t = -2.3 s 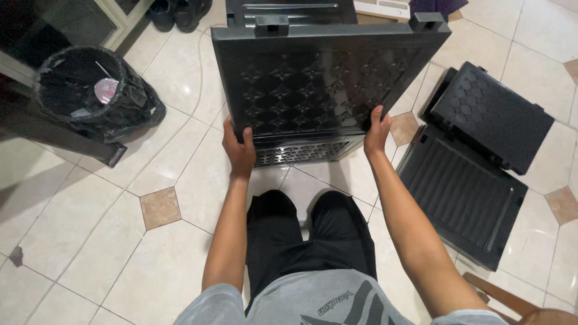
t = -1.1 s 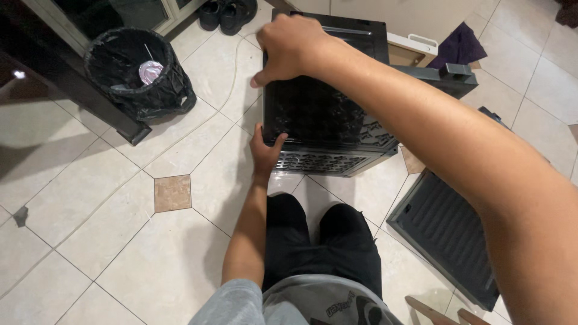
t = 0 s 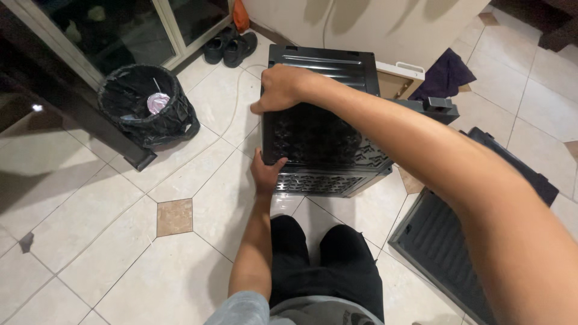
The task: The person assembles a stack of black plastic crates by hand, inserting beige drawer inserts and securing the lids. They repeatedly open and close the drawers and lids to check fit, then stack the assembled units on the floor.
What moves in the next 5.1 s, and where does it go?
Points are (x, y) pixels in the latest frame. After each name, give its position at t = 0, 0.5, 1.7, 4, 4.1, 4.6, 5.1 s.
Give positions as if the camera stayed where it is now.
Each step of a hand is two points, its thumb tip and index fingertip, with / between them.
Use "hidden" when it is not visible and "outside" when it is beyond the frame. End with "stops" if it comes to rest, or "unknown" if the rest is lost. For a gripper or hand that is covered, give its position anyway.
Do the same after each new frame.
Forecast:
black patterned plastic panel: (334, 134) (336, 129) (346, 116) (325, 103) (326, 105) (329, 140) (320, 127)
left hand: (288, 157)/(273, 153) (288, 161)/(268, 145) (290, 157)/(276, 142) (258, 142)/(262, 141) (248, 143)/(269, 136) (273, 153)/(272, 137) (272, 141)/(266, 128)
right hand: (255, 111)/(277, 101) (249, 77)/(279, 75) (259, 90)/(283, 83) outside/(404, 4) (422, 11)/(403, 30) (398, 71)/(384, 83) (387, 105)/(380, 107)

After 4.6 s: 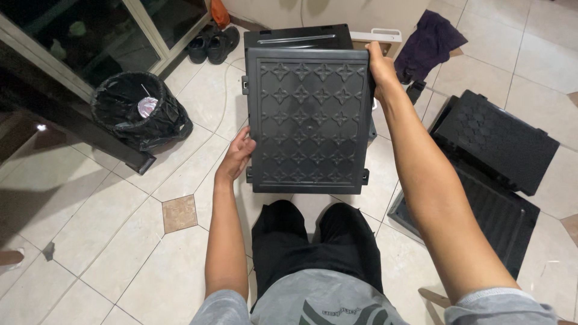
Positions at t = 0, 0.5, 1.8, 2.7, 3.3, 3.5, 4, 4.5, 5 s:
black patterned plastic panel: (309, 122) (296, 110) (314, 82) (311, 111) (332, 118) (333, 118) (330, 120) (335, 111) (332, 125)
left hand: (254, 141)/(255, 125) (250, 129)/(245, 117) (266, 106)/(259, 89) (264, 121)/(258, 112) (244, 100)/(270, 95) (265, 113)/(266, 92) (268, 117)/(266, 95) (269, 128)/(274, 117) (274, 123)/(276, 108)
right hand: (369, 43)/(359, 58) (360, 79)/(355, 82) (374, 89)/(372, 83) (362, 115)/(361, 116) (412, 97)/(391, 93) (401, 109)/(402, 85) (388, 122)/(389, 103) (397, 104)/(403, 77) (390, 139)/(398, 119)

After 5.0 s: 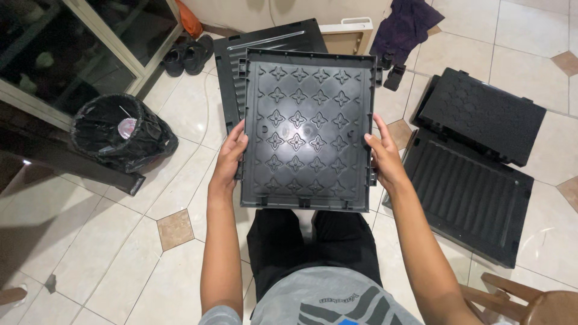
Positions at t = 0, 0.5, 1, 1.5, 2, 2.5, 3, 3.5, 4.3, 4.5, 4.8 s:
black patterned plastic panel: (307, 131) (312, 141) (309, 156) (311, 139) (313, 144) (297, 78) (377, 145) (402, 176) (429, 192) (448, 170) (482, 131)
left hand: (247, 137)/(248, 120) (256, 147)/(256, 133) (256, 157)/(255, 145) (254, 159)/(255, 147) (265, 167)/(265, 153) (285, 165)/(262, 153) (344, 208)/(360, 207) (366, 231)/(371, 199) (389, 168)/(385, 164) (413, 146)/(405, 144) (443, 127)/(438, 112)
right hand: (366, 137)/(373, 115) (363, 142)/(371, 122) (357, 154)/(363, 136) (369, 132)/(366, 120) (370, 128)/(370, 117) (402, 143)/(383, 131) (471, 148)/(450, 138) (484, 222)/(469, 196) (482, 235)/(490, 233) (505, 203)/(517, 202) (536, 157)/(551, 155)

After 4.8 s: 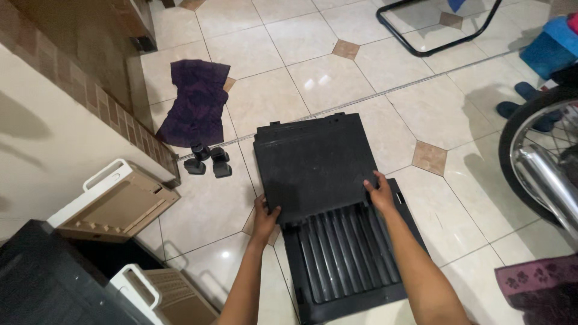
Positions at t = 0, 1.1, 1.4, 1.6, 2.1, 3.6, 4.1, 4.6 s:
black patterned plastic panel: (316, 172) (321, 152) (314, 152) stops
black plastic cabinet with ribbed top: (50, 289) (50, 289) (50, 289) (50, 289) (93, 305) (65, 324) (61, 319) (60, 301)
beige door with white handle: (117, 203) (117, 203) (117, 203) (117, 203) (117, 203) (117, 203) (167, 228) (166, 244)
left hand: (279, 208)/(266, 193) (270, 209)/(259, 193) (238, 237)/(223, 219) (207, 273)/(193, 254) outside outside outside outside
right hand: (364, 181)/(372, 168) (344, 181)/(352, 167) (279, 218)/(278, 208) (233, 241)/(229, 232) (177, 305)/(175, 279) (184, 288)/(185, 272) (197, 234)/(193, 226) (168, 264)/(161, 266)

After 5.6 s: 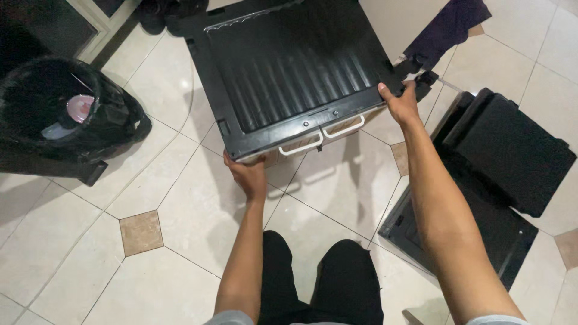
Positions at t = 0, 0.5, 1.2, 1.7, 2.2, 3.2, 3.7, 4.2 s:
black plastic cabinet with ribbed top: (287, 68) (317, 96) stops
beige door with white handle: (352, 122) (352, 122) (357, 193) (357, 193) (354, 204) (393, 217) (393, 206) (393, 181)
beige door with white handle: (289, 152) (289, 152) (266, 201) (267, 202) (243, 233) (218, 211) (226, 202) (229, 177)
left hand: (265, 153)/(227, 146) (254, 152)/(220, 130) (307, 215)/(300, 194) (310, 213)/(307, 198) (255, 260)/(255, 252) (181, 233)/(171, 215) (224, 199)/(201, 180) (226, 174)/(212, 160)
right hand: (380, 86)/(402, 83) (380, 156)/(403, 157) (323, 204)/(329, 189) (315, 199)/(320, 196) (318, 227)/(325, 227) (430, 242)/(430, 224) (421, 207)/(430, 200) (399, 189)/(423, 182)

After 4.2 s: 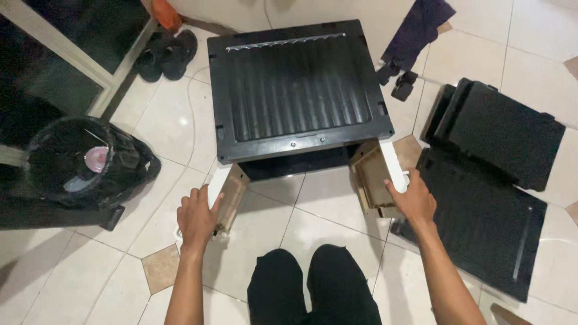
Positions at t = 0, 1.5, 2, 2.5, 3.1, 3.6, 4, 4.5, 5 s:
black plastic cabinet with ribbed top: (298, 93) (298, 93) (298, 93) (288, 104) (264, 128) (254, 137) (258, 131) (250, 134) (245, 136)
beige door with white handle: (377, 176) (374, 266) (378, 227) stops
beige door with white handle: (224, 199) (220, 237) (234, 226) (247, 217) (285, 227) (297, 235) (325, 241) (338, 210) (359, 210)
left hand: (222, 196)/(207, 186) (217, 236)/(199, 219) (244, 226)/(217, 212) (246, 221)/(227, 208) (319, 242)/(286, 232) (268, 242)/(269, 224) (278, 227)/(292, 212) (293, 222)/(299, 201) (319, 227)/(314, 203)
right hand: (385, 182)/(407, 172) (380, 201)/(401, 178) (241, 210)/(246, 191) (271, 162)/(261, 165) (281, 167)/(267, 172) (273, 211)/(285, 202) (275, 238)/(289, 220) (299, 225)/(317, 210) (326, 227)/(335, 207)

